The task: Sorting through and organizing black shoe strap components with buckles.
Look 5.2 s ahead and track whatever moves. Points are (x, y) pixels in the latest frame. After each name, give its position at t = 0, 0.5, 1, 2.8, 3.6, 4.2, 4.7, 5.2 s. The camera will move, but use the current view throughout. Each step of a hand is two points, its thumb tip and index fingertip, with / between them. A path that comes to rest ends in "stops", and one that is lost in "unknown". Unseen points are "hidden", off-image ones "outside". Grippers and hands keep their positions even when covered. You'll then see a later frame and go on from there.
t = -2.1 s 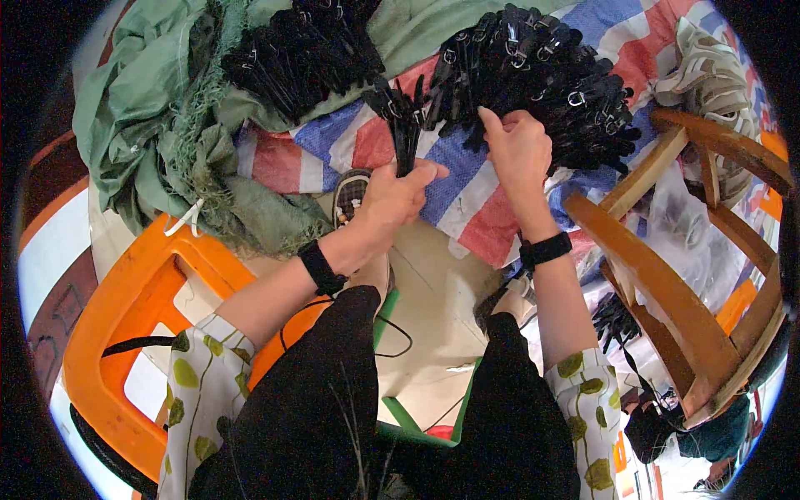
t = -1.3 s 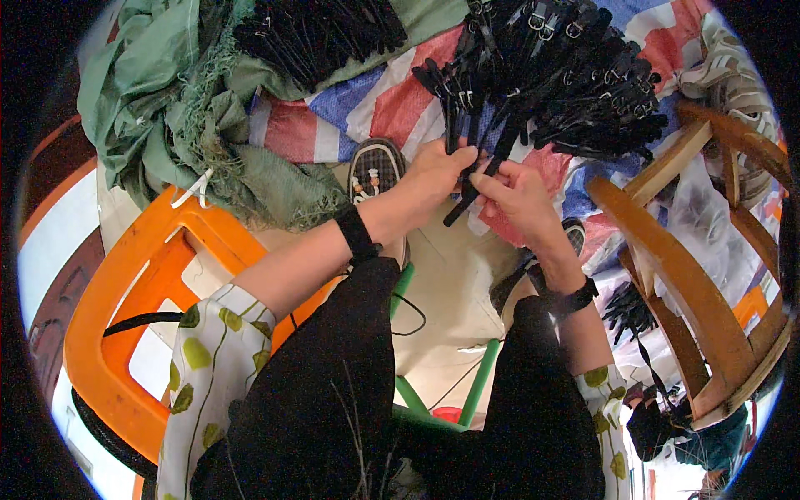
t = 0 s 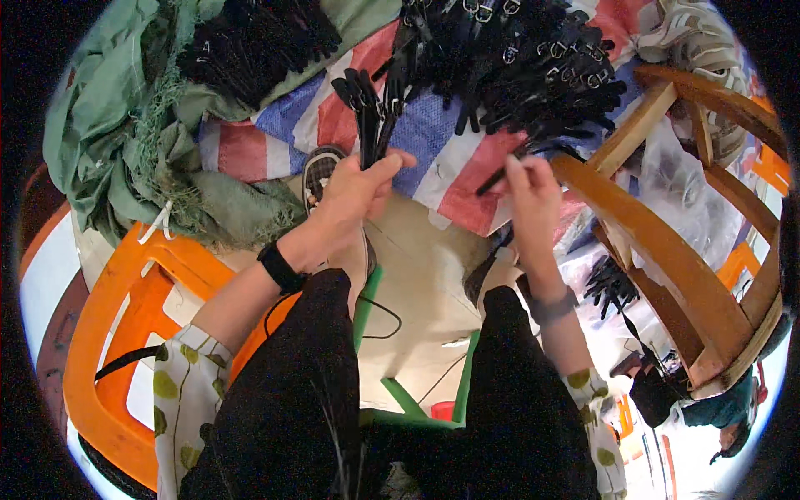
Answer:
bundle of black buckle straps: (374, 115) (394, 120) (392, 123) (384, 120) (401, 115) (396, 133) (344, 107) (324, 78)
black strap with buckle: (519, 155) (542, 146) (506, 170) hidden hidden hidden hidden hidden
left hand: (400, 160)/(411, 168) (418, 169)/(426, 177) (420, 164)/(434, 163) (419, 166)/(422, 163) (434, 155)/(446, 158) (421, 173)/(427, 180) (387, 143)/(396, 139) (370, 104)/(382, 103)
right hand: (509, 166)/(509, 170) (542, 151)/(535, 156) (503, 166)/(498, 177) (478, 60)/(502, 61) (447, 142)/(453, 157) (418, 175)/(435, 182) (437, 157)/(448, 150) (454, 49)/(468, 48)

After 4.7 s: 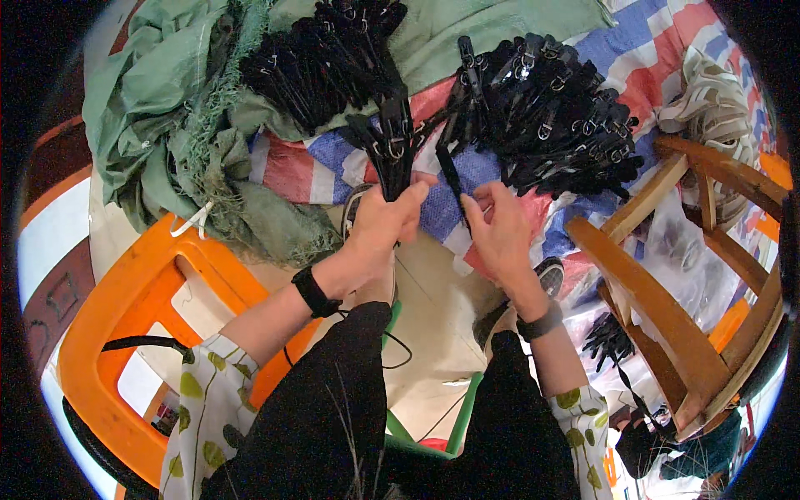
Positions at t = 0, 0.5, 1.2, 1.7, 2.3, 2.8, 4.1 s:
bundle of black buckle straps: (392, 150) (382, 120) (402, 129) (417, 161) (416, 158) (427, 157) (406, 166)
black strap with buckle: hidden (509, 132) (494, 137) hidden hidden hidden hidden
black strap with buckle: hidden hidden hidden hidden (545, 142) (524, 206) hidden
left hand: (428, 191)/(435, 188) (422, 154)/(430, 154) (441, 166)/(450, 164) (442, 206)/(444, 207) (445, 202)/(451, 203) (456, 202)/(462, 203) (437, 214)/(434, 220)
right hand: (466, 208)/(476, 203) (498, 111)/(509, 111) (485, 153)/(492, 163) (503, 178)/(518, 188) (545, 162)/(544, 177) (529, 205)/(531, 215) (489, 147)/(483, 162)

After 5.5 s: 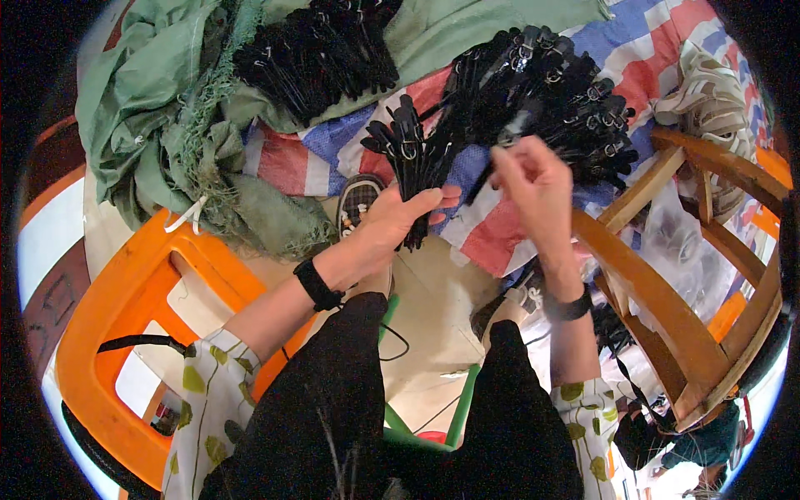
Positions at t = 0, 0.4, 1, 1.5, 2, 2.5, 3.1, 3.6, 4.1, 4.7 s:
bundle of black buckle straps: (416, 152) (413, 174) (432, 178) (284, 51) (276, 46) hidden hidden hidden hidden hidden
bundle of black buckle straps: hidden hidden hidden hidden hidden hidden (481, 170) (446, 152) (469, 78) (460, 156)
black strap with buckle: (498, 150) (457, 161) hidden hidden hidden hidden hidden hidden hidden hidden
left hand: (442, 189)/(453, 192) (433, 213)/(442, 214) (455, 228)/(445, 245) (325, 65)/(328, 77) (314, 55)/(301, 74) (432, 125)/(416, 120) (465, 206)/(461, 201) (434, 183)/(437, 177) (472, 105)/(460, 94) (456, 197)/(460, 201)
right hand: (500, 157)/(507, 165) (450, 180)/(456, 192) (528, 179)/(527, 199) (517, 178)/(511, 198) (503, 195)/(501, 214) (517, 192)/(519, 205) (476, 212)/(478, 217) (476, 195)/(478, 188) (476, 197)/(481, 208) (470, 201)/(474, 203)

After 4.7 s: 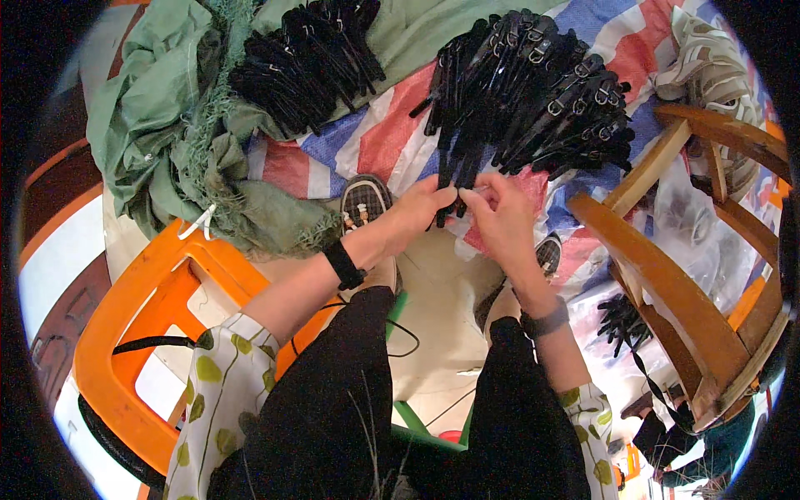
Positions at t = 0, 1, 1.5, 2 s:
bundle of black buckle straps: (458, 150) (487, 119) (440, 156) (462, 165)
left hand: (458, 191)/(463, 194) (493, 156)/(483, 166) (449, 199)/(455, 209) (473, 206)/(484, 212)
right hand: (470, 193)/(475, 196) (487, 182)/(492, 189) (541, 182)/(540, 185) (538, 196)/(529, 194)

